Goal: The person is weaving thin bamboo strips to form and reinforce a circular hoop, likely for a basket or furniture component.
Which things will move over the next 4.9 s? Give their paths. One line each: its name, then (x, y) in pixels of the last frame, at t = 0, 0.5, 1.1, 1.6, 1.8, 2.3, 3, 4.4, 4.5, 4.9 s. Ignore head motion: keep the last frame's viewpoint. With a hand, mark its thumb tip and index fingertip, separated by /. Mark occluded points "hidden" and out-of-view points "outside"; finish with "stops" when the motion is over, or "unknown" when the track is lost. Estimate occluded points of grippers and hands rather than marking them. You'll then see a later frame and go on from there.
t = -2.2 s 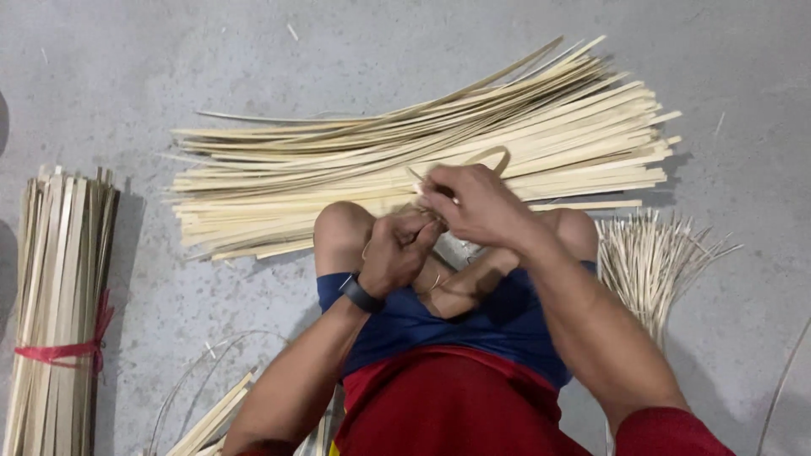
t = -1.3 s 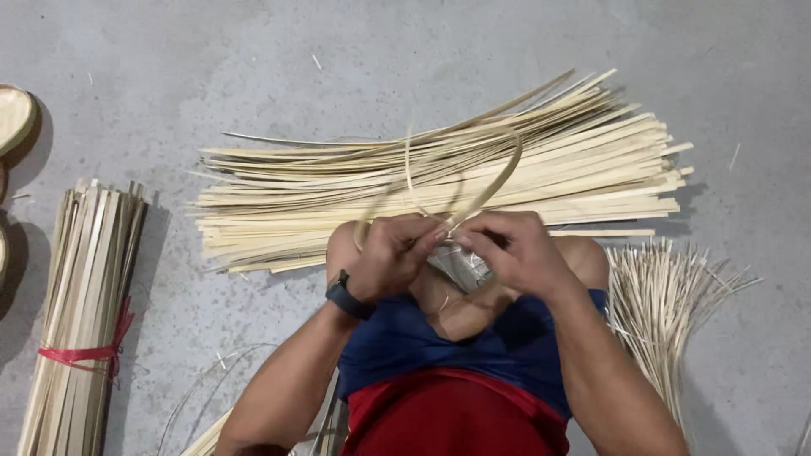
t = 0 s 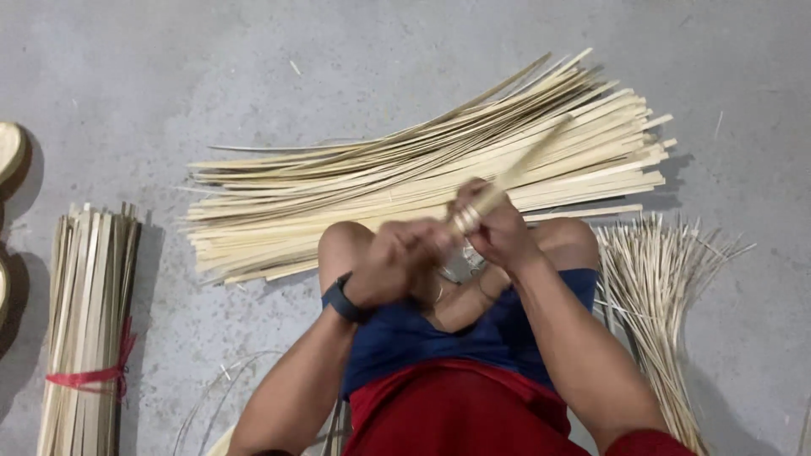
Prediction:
bamboo strip hoop: (492, 193) (413, 169) (418, 217) (398, 248) (434, 296) (389, 286) (447, 244) (439, 204) (472, 247) (493, 279)
thin bamboo binding strip: (465, 220) (459, 238) (379, 212) (402, 204) (434, 198) (447, 218) (462, 238) hidden hidden (414, 181)
left hand: (445, 238)/(457, 245) (420, 244)/(425, 237) (389, 223)/(366, 204) (396, 204)/(401, 199) (422, 204)/(427, 198) (436, 199)/(440, 204) (439, 216)/(440, 200) (358, 149)/(370, 162) (390, 172)/(402, 169) (423, 142)/(420, 211)
right hand: (455, 213)/(463, 220) (425, 230)/(422, 213) (358, 226)/(342, 233) (409, 212)/(408, 206) (441, 192)/(444, 190) (454, 203)/(456, 204) (463, 216)/(454, 231) (544, 161)/(561, 135) (437, 200)/(457, 116) (425, 217)/(471, 205)

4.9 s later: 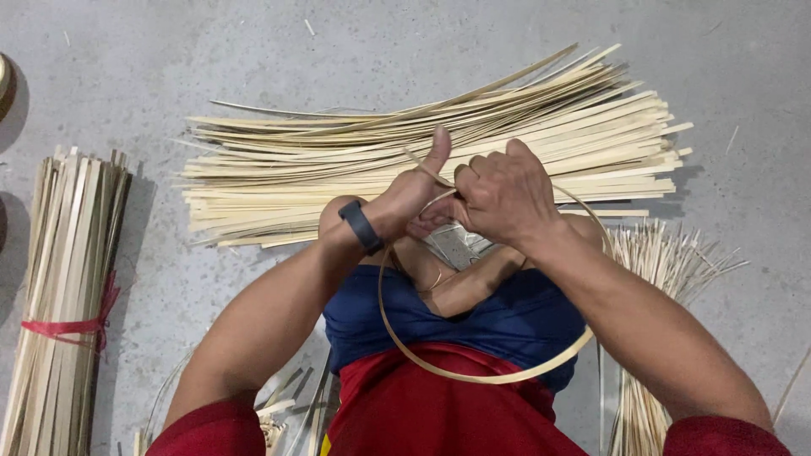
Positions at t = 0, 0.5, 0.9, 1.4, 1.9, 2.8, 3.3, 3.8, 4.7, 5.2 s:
bamboo strip hoop: (492, 276) (479, 195) (470, 223) (473, 189) (451, 119) outside outside outside hidden hidden
bamboo strip hoop: hidden hidden hidden hidden hidden hidden hidden (418, 175) (528, 272) (460, 325)
thin bamboo binding strip: (424, 168) (562, 97) (566, 205) (593, 116) (586, 105) (573, 85) (564, 208) (569, 232) hidden hidden
left hand: (440, 129)/(428, 201) (385, 143)/(394, 168) (375, 144)/(386, 175) (357, 140)/(372, 168) (327, 136)/(350, 165) (358, 212)/(353, 204) (399, 209)/(399, 201) (394, 187)/(396, 186) (225, 267)/(231, 264) (286, 171)/(304, 178)
right hand: (432, 207)/(480, 200) (579, 138)/(552, 155) (579, 133)/(554, 164) (600, 133)/(576, 168) (564, 185)/(515, 186) (571, 43)/(562, 43) (558, 228)/(541, 235) (561, 232)/(544, 243) outside (599, 203)/(610, 178)

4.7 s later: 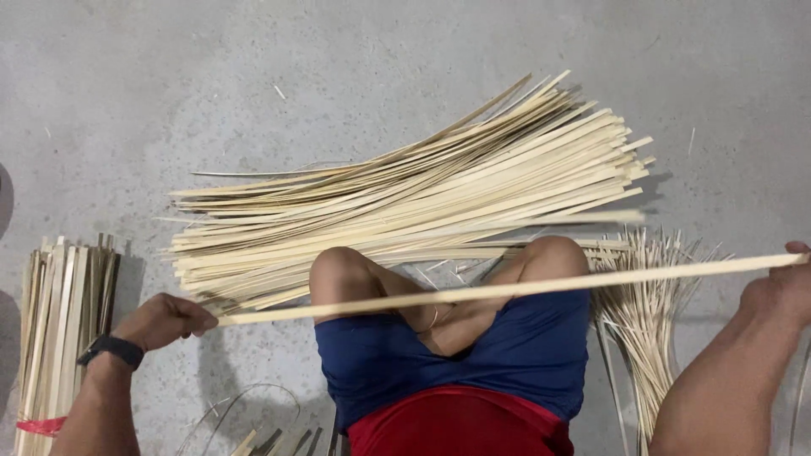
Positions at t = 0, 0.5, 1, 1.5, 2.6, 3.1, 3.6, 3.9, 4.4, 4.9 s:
bamboo strip hoop: (507, 290) (437, 355) (437, 308) (439, 312) (441, 303) (442, 260) (410, 217) (421, 227) (431, 227) (435, 224)
thin bamboo binding strip: hidden hidden (400, 326) hidden hidden (476, 245) (438, 265) (434, 267) (358, 190) (425, 278)
left hand: (208, 321)/(215, 316) (252, 224)/(271, 227) (439, 257)/(437, 273) (452, 276)/(441, 286) (435, 274)/(439, 289) (401, 254)/(413, 263) (378, 252)/(393, 258) (390, 259)/(403, 266) (405, 257)/(413, 259) (395, 255)/(403, 260)
right hand: outside/(803, 255) (557, 218)/(562, 194) (490, 283)/(432, 277) (488, 291)/(464, 275) (501, 273)/(500, 267) (530, 253)/(517, 234) (450, 273)/(455, 274) (440, 270)/(448, 267) (446, 226)/(448, 216) (456, 305)/(449, 311)

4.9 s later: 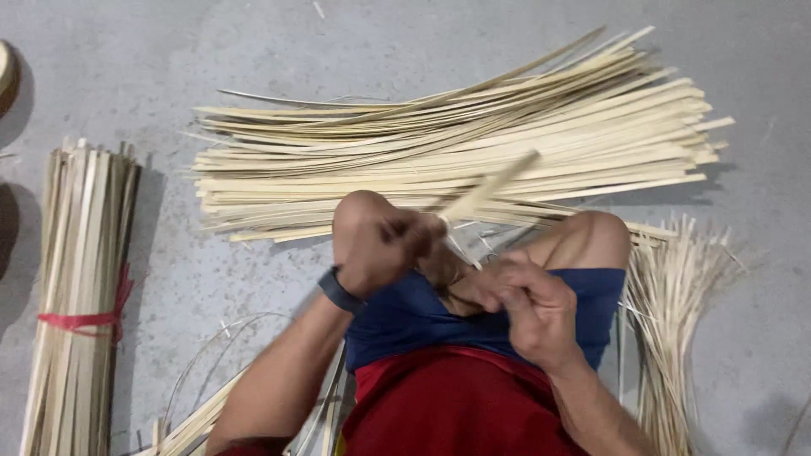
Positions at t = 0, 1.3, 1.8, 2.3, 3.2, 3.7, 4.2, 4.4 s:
bamboo strip hoop: (479, 196) (530, 224) (451, 168) (431, 195) (432, 278) (338, 236) (349, 274) (367, 284)
thin bamboo binding strip: (466, 256) (480, 253) (439, 235) (377, 211) (460, 208) (471, 214) (479, 231) (478, 233)
left hand: (432, 225)/(439, 231) (462, 268)/(470, 277) (416, 221)/(426, 197) (378, 225)/(372, 199) (436, 201)/(439, 206) (461, 214)/(469, 214) (480, 186)/(478, 212) (479, 191)/(477, 217)
right hand: (498, 288)/(487, 293) (436, 199)/(441, 218) (443, 245)/(436, 242) (373, 216)/(348, 214) (491, 199)/(479, 192) (472, 215)/(473, 211) (488, 216)/(490, 216) (489, 219)/(489, 220)

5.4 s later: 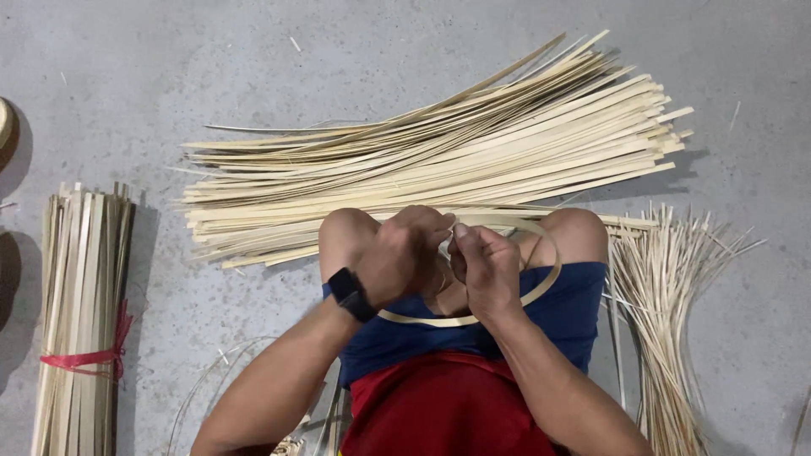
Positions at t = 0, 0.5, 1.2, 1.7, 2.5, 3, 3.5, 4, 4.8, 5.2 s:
bamboo strip hoop: (463, 269) (460, 261) (486, 235) (469, 271) (466, 257) (446, 196) (454, 146) (422, 152) hidden hidden
left hand: (434, 252)/(452, 228) (443, 233)/(450, 221) (401, 173)/(407, 188) (409, 160)/(430, 223) (392, 146)/(422, 186) (351, 139)/(363, 159) (329, 130)/(354, 153) (307, 152)/(321, 176) (397, 208)/(397, 200) (400, 176)/(401, 174)
right hand: (459, 227)/(450, 251) (456, 242)/(464, 259) (430, 193)/(428, 189) (427, 224)/(454, 202) (446, 176)/(460, 153) (553, 138)/(522, 142) (578, 145)/(545, 139) (528, 162)/(522, 148) (511, 196)/(500, 197) (526, 214)/(516, 212)

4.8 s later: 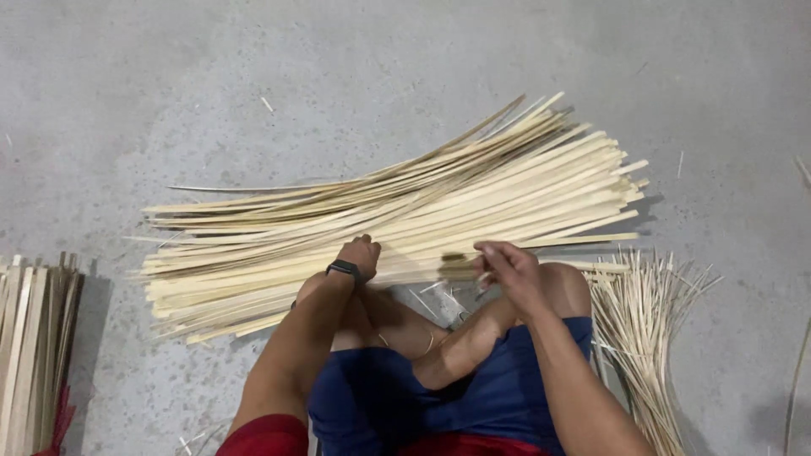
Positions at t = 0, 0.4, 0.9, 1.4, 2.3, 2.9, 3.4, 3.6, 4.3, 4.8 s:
bamboo strip hoop: hidden (391, 219) (506, 295) (440, 375) (450, 344) (459, 341) (457, 341) (465, 338) (417, 295) (405, 243)
left hand: (372, 257)/(372, 249) (376, 228)/(376, 226) (270, 307)/(277, 297) (152, 258)/(164, 252) (477, 301)/(456, 322) (474, 315)/(467, 327) (444, 323)/(445, 339) (436, 312)/(444, 328) (349, 299)/(368, 303) (340, 267)/(356, 280)
right hand: (486, 248)/(475, 247) (500, 261)/(490, 259) (806, 293)/(786, 283) (684, 215)/(704, 186) (509, 319)/(478, 309) (514, 323)/(499, 315) (496, 324)/(503, 290) (518, 328)/(520, 298) (638, 309)/(644, 308) (653, 255)/(650, 248)

